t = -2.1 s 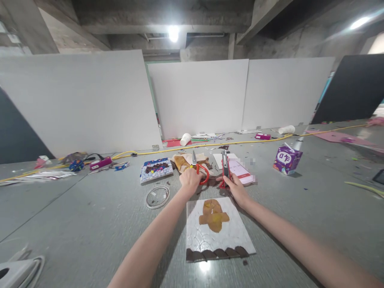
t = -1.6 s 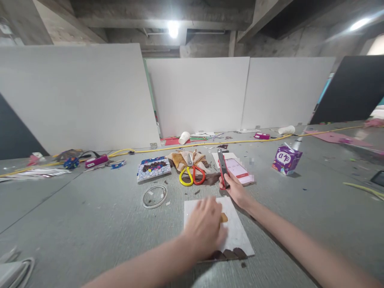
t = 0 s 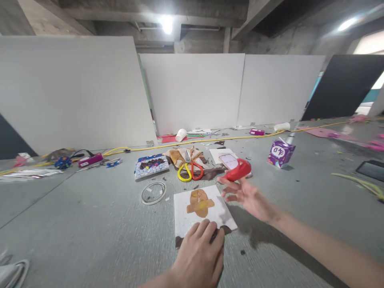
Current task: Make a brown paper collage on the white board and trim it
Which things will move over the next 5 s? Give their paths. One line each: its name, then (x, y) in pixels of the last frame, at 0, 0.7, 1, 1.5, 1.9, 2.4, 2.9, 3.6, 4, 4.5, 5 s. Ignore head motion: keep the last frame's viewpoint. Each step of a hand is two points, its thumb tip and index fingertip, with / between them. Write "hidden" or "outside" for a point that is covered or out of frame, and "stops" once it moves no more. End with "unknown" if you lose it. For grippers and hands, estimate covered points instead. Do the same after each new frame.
red and black utility knife: (236, 171) (253, 194) (251, 196) (249, 197) (250, 198) (251, 198) (252, 206) (252, 204) (251, 203) stops
white collage board: (203, 213) (197, 206) stops
left hand: (222, 250)/(227, 234) (219, 247)/(217, 219) (219, 248)/(220, 219) stops
right hand: (249, 187)/(229, 176) (228, 194)/(231, 192) (225, 198)/(220, 196) (223, 210)/(219, 208) (224, 212)/(218, 211) (225, 212)/(220, 211) (225, 215)/(219, 215) (225, 214)/(220, 214) (224, 213)/(219, 212) (222, 214)/(217, 212) (222, 214)/(217, 214)

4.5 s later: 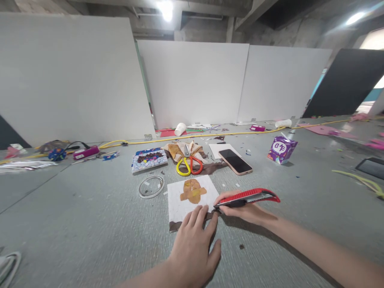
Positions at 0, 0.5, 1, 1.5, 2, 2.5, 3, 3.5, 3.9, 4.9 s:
red and black utility knife: (248, 198) (248, 199) (250, 193) (250, 194) (250, 194) (252, 198) (253, 199) (254, 197) (254, 184) (249, 204)
left hand: (217, 242)/(219, 214) (217, 241)/(219, 213) (217, 242)/(219, 214) (218, 242)/(219, 213) (218, 242)/(220, 213) (217, 242)/(219, 214) (217, 243)/(218, 214) (221, 240)/(219, 213) (214, 235)/(213, 206) (215, 234)/(212, 215)
right hand: (221, 208)/(215, 206) (221, 209)/(215, 209) (224, 205)/(220, 206) (223, 207)/(219, 205) (223, 207)/(219, 207) (223, 208)/(218, 208) (225, 209)/(220, 209) (226, 210)/(222, 210) (226, 195)/(226, 195) (221, 212)/(215, 212)

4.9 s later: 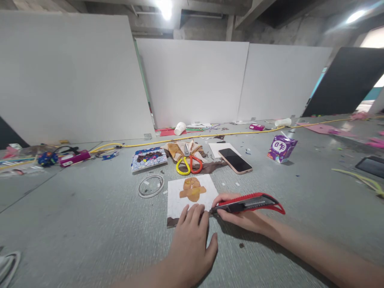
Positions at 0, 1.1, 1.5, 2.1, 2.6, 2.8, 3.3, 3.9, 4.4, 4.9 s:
red and black utility knife: (249, 203) (254, 188) (254, 202) (215, 195) (235, 182) (235, 182) (235, 184) (242, 191) (254, 189) (254, 189)
dark brown paper sheet: (209, 167) (209, 167) (209, 167) (209, 167) (209, 167) (209, 167) (209, 167) (209, 167) (205, 168) (202, 147)
left hand: (215, 233)/(212, 214) (213, 234)/(219, 218) (227, 265)/(235, 267) (219, 236)/(214, 211) (219, 237)/(218, 214) (223, 243)/(221, 213) (218, 241)/(223, 209) (216, 238)/(223, 216) (217, 244)/(228, 230) (214, 217)/(217, 208)
right hand: (220, 211)/(214, 211) (223, 194)/(220, 192) (223, 194)/(222, 188) (219, 193)/(213, 182) (230, 174)/(229, 175) (229, 174)/(228, 177) (227, 176)/(225, 181) (234, 184)/(226, 181) (212, 166)/(209, 167) (209, 143)/(205, 147)

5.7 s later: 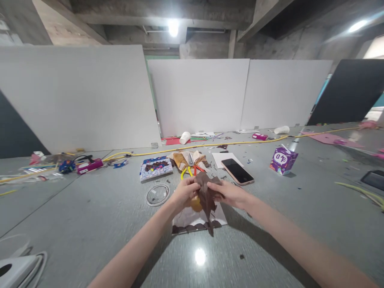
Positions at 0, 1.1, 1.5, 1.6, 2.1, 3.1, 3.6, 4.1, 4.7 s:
red and yellow handled scissors: (192, 169) (192, 169) (192, 169) (192, 169) (192, 169) (195, 175) (204, 169) (214, 161) (220, 177)
dark brown paper sheet: (206, 197) (198, 197) (212, 213) (213, 213) (215, 213) (184, 180) (184, 179) (184, 186) (198, 196)
left hand: (204, 187)/(200, 186) (199, 195)/(208, 185) (211, 212)/(219, 204) (212, 212)/(219, 205) (213, 212)/(218, 209) (191, 176)/(193, 166) (190, 180)/(193, 178) (191, 177)/(197, 178) (207, 192)/(204, 186)
right hand: (206, 187)/(204, 188) (211, 180)/(212, 170) (221, 203)/(221, 198) (224, 208)/(224, 200) (226, 210)/(225, 201) (193, 169)/(193, 170) unknown

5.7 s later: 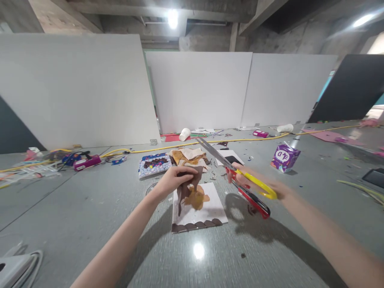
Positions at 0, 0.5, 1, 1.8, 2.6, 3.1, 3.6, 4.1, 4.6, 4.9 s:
red and yellow handled scissors: (235, 171) (242, 186) (238, 187) (237, 187) (237, 188) (239, 186) (239, 170) (231, 168) (227, 181) (229, 183)
dark brown paper sheet: (189, 180) (187, 179) (189, 180) (189, 180) (189, 180) (186, 180) (188, 180) (202, 192) (206, 203) (209, 206)
left hand: (192, 177)/(198, 175) (188, 172)/(195, 168) (191, 173)/(199, 169) (191, 175)/(199, 170) (191, 175)/(198, 171) (189, 172)/(192, 166) (193, 179)/(195, 170) (206, 197)/(213, 180) (212, 212)/(222, 193) (215, 221)/(225, 200)
right hand: (234, 175)/(233, 181) (239, 195)/(239, 191) (237, 196)/(245, 194) (236, 196)/(244, 196) (237, 198)/(244, 197) (237, 195)/(241, 192) (236, 173)/(241, 183) (218, 180)/(221, 183) (223, 199)/(230, 197) (225, 201)/(232, 203)

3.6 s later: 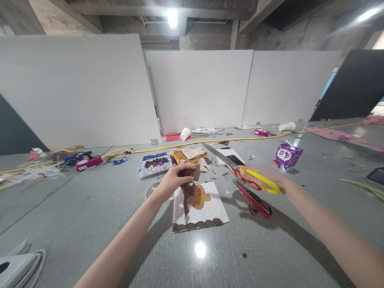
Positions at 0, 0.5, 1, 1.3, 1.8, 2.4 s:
red and yellow handled scissors: (240, 170) (232, 168) (228, 181) (229, 183) (232, 187) (240, 178)
dark brown paper sheet: (189, 180) (203, 192) (206, 203) (210, 206) (213, 209) (194, 180)
left hand: (194, 179)/(196, 170) (206, 197)/(214, 180) (213, 212)/(222, 193) (216, 221)/(226, 200) (219, 226)/(229, 204) (197, 177)/(201, 168)
right hand: (237, 173)/(242, 183) (218, 180)/(222, 183) (223, 198)/(231, 196) (226, 201)/(233, 203) (234, 207)/(237, 204) (239, 182)/(237, 192)

